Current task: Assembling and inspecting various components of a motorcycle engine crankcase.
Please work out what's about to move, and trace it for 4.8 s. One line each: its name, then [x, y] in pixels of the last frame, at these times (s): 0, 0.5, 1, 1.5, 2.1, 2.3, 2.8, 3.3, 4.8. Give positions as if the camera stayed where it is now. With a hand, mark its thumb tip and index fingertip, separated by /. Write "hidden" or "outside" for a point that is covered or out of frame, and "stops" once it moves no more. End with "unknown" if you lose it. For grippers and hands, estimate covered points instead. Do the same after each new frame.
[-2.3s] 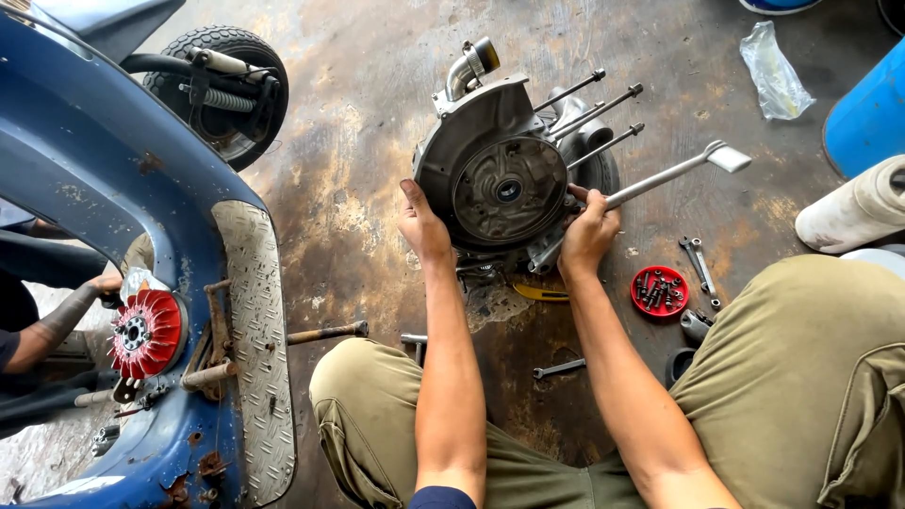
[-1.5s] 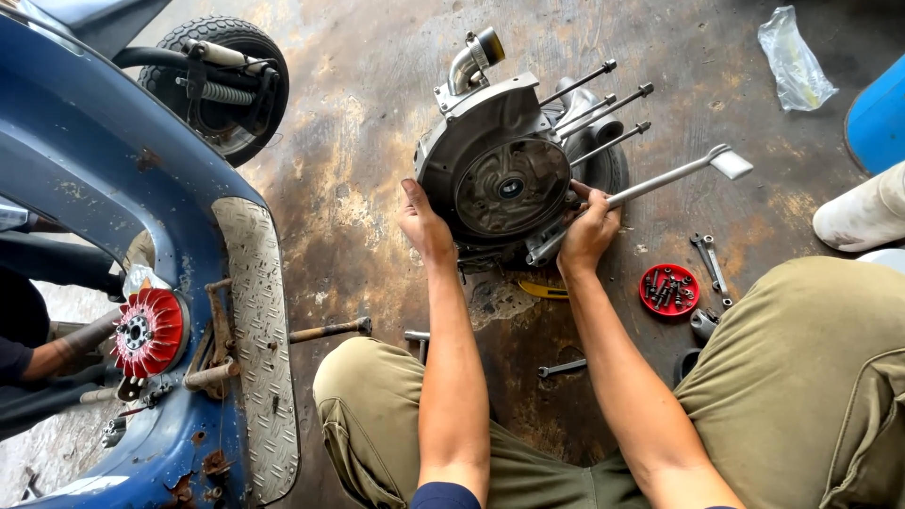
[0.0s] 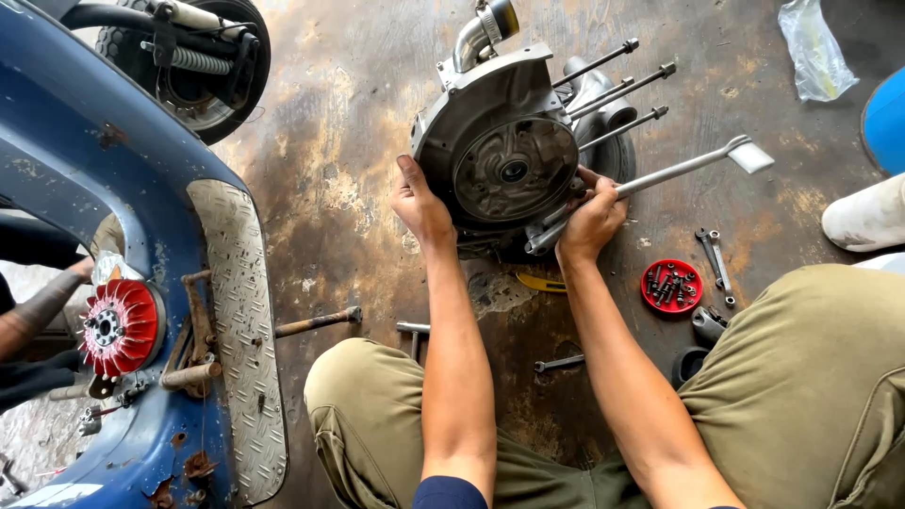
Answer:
left hand: [404, 152]/[436, 184] [403, 164]/[443, 166] [379, 218]/[395, 205] [411, 245]/[436, 241] [414, 247]/[440, 228] [421, 254]/[443, 240] [414, 230]/[435, 206] [420, 228]/[436, 210] [403, 232]/[431, 208]
right hand: [609, 177]/[588, 170] [607, 174]/[581, 166] [611, 171]/[596, 173] [608, 163]/[605, 165] [576, 180]/[576, 167] [580, 184]/[581, 169] [632, 182]/[587, 166] [580, 133]/[571, 125] [581, 161]/[585, 147]

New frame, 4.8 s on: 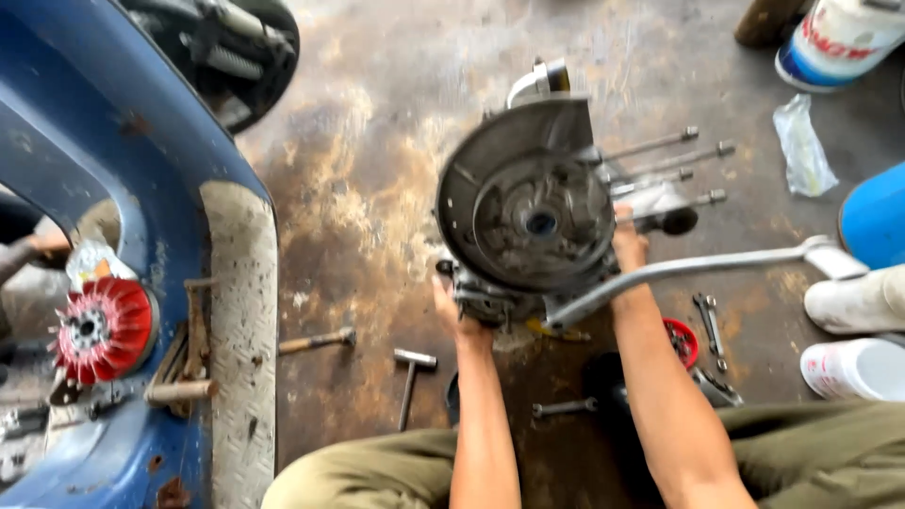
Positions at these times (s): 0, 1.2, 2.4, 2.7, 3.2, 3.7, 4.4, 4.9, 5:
silver engine crankcase with kick-start lever: [534, 209] [522, 221] [515, 187] [516, 182] [530, 189] [522, 203] [524, 198] [520, 200] [517, 199]
left hand: [430, 277]/[460, 258] [497, 211]/[433, 180] [449, 302]/[466, 300] [457, 304]/[470, 298] [459, 301]/[479, 298] [463, 310]/[481, 293] [468, 312]/[484, 302] stops
right hand: [607, 238]/[610, 225] [602, 212]/[610, 243] [592, 180]/[590, 201] [591, 182]/[595, 209] [594, 320]/[612, 329] [523, 110]/[537, 99] [524, 104]/[532, 101] [528, 102]/[533, 105] [515, 112]/[528, 82]

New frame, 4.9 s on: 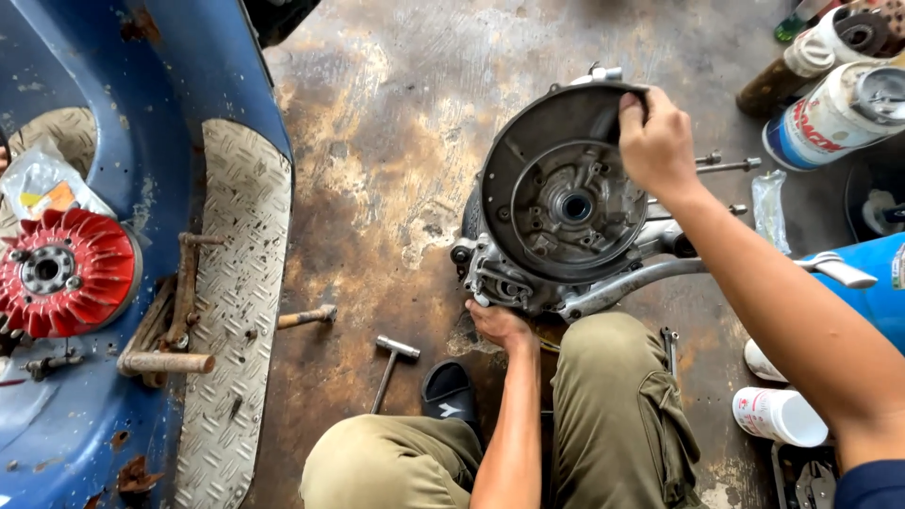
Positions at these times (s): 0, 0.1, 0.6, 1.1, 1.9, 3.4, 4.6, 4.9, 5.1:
silver engine crankcase with kick-start lever: [566, 198] [564, 196] [567, 203] [560, 207] [557, 204] [555, 201] [570, 213] [574, 223] [565, 232]
left hand: [467, 306]/[489, 295] [468, 305]/[486, 294] [471, 302]/[489, 290] [468, 312]/[484, 302] [462, 311]/[478, 294] [464, 306]/[476, 293] [459, 283]/[476, 284] stops
right hand: [627, 99]/[623, 102] [615, 106]/[633, 76] [607, 111]/[646, 61] [588, 101]/[618, 59] [711, 297]/[764, 257] [699, 334]/[744, 342] [617, 164]/[648, 183] [627, 182]/[656, 196] [615, 195]/[642, 201]

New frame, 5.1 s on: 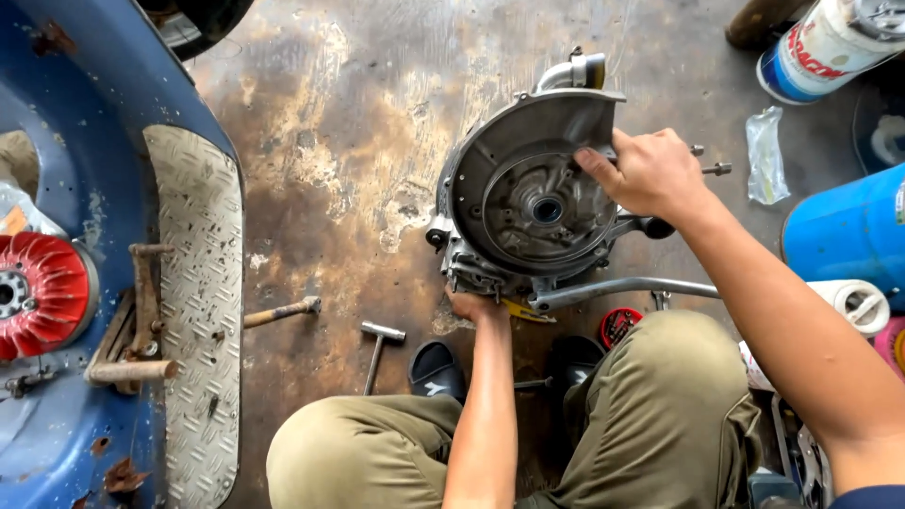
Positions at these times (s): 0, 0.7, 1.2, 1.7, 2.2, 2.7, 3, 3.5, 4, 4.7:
silver engine crankcase with kick-start lever: [537, 198] [553, 207] [577, 236] [580, 240] [577, 235] [557, 206] [543, 185] [536, 192] [537, 200] [544, 200]
left hand: [438, 266]/[464, 258] [427, 271]/[457, 248] [446, 255]/[473, 250] [430, 271]/[458, 259] [438, 256]/[466, 250] [427, 188]/[452, 196] [416, 217]/[439, 226] [429, 193]/[433, 197] [460, 219]/[497, 191] [399, 226]/[439, 220]
right hand: [579, 154]/[611, 157] [595, 195]/[614, 161] [637, 286]/[637, 235] [743, 294]/[740, 241] [645, 279]/[660, 236] [640, 244]/[631, 175] [594, 228]/[609, 175] [593, 234]/[603, 169] [596, 268]/[608, 191] [632, 240]/[631, 189]

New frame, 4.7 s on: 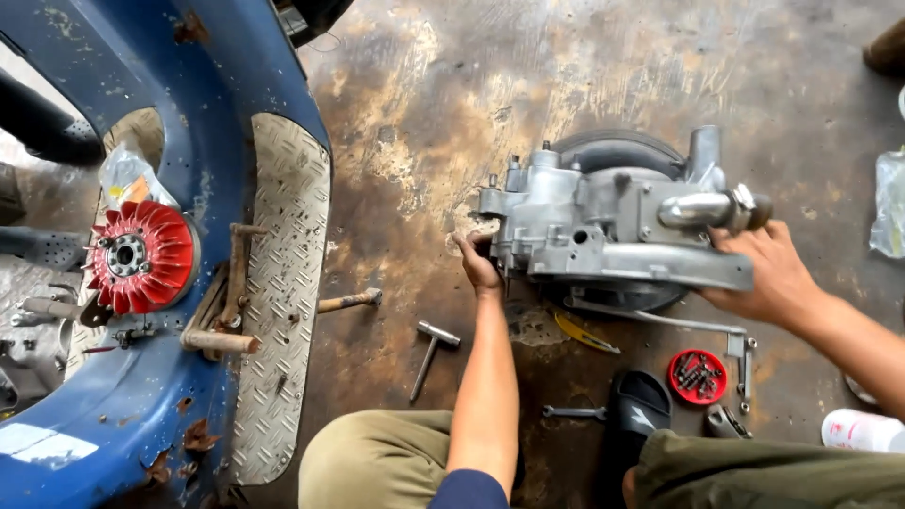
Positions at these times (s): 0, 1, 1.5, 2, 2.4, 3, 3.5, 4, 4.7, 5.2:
silver engine crankcase with kick-start lever: [608, 229] [615, 247] [609, 234] [611, 233] [615, 231] [616, 229] [619, 222] [625, 221] stops
left hand: [453, 240]/[494, 237] [468, 227]/[497, 216] [467, 198]/[478, 196] [472, 193]/[490, 202] [483, 194]/[503, 199] [474, 194]/[497, 195] [462, 194]/[495, 196] [492, 192]/[491, 182] [505, 205]/[516, 209] [477, 232]/[495, 227]
right hand: [705, 284]/[711, 229] [673, 284]/[684, 237] [670, 285]/[686, 236] [668, 282]/[688, 241] [670, 282]/[693, 240] [667, 274]/[688, 234] [668, 275]/[696, 232] [672, 269]/[698, 229] [672, 269]/[693, 225] [672, 272]/[714, 216]

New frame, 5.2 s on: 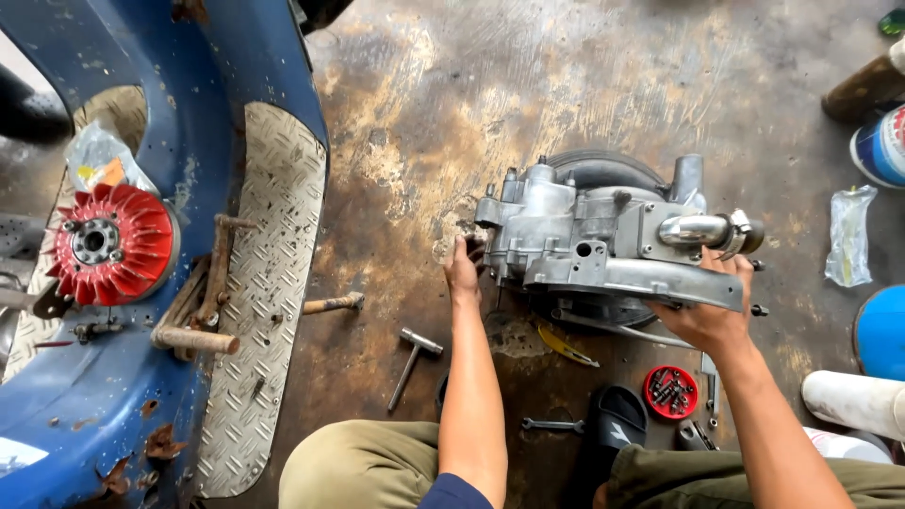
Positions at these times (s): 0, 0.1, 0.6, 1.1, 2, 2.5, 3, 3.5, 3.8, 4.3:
silver engine crankcase with kick-start lever: [605, 243] [608, 246] [605, 242] [608, 243] [595, 238] [578, 243] [589, 245] [587, 251] [577, 246] [568, 250]
left hand: [457, 239]/[475, 235] [434, 232]/[460, 222] [449, 234]/[486, 233] [456, 234]/[485, 238] [456, 254]/[476, 257] [447, 258]/[475, 237] [446, 257]/[475, 235] [443, 258]/[479, 238] [434, 244]/[467, 228] [444, 235]/[466, 232]
right hand: [647, 290]/[690, 239] [645, 294]/[690, 246] [647, 318]/[700, 239] [648, 293]/[678, 253] [642, 291]/[687, 239] [630, 293]/[666, 245] [635, 295]/[653, 260] [630, 300]/[659, 259] [619, 307]/[672, 264] [614, 316]/[660, 264]

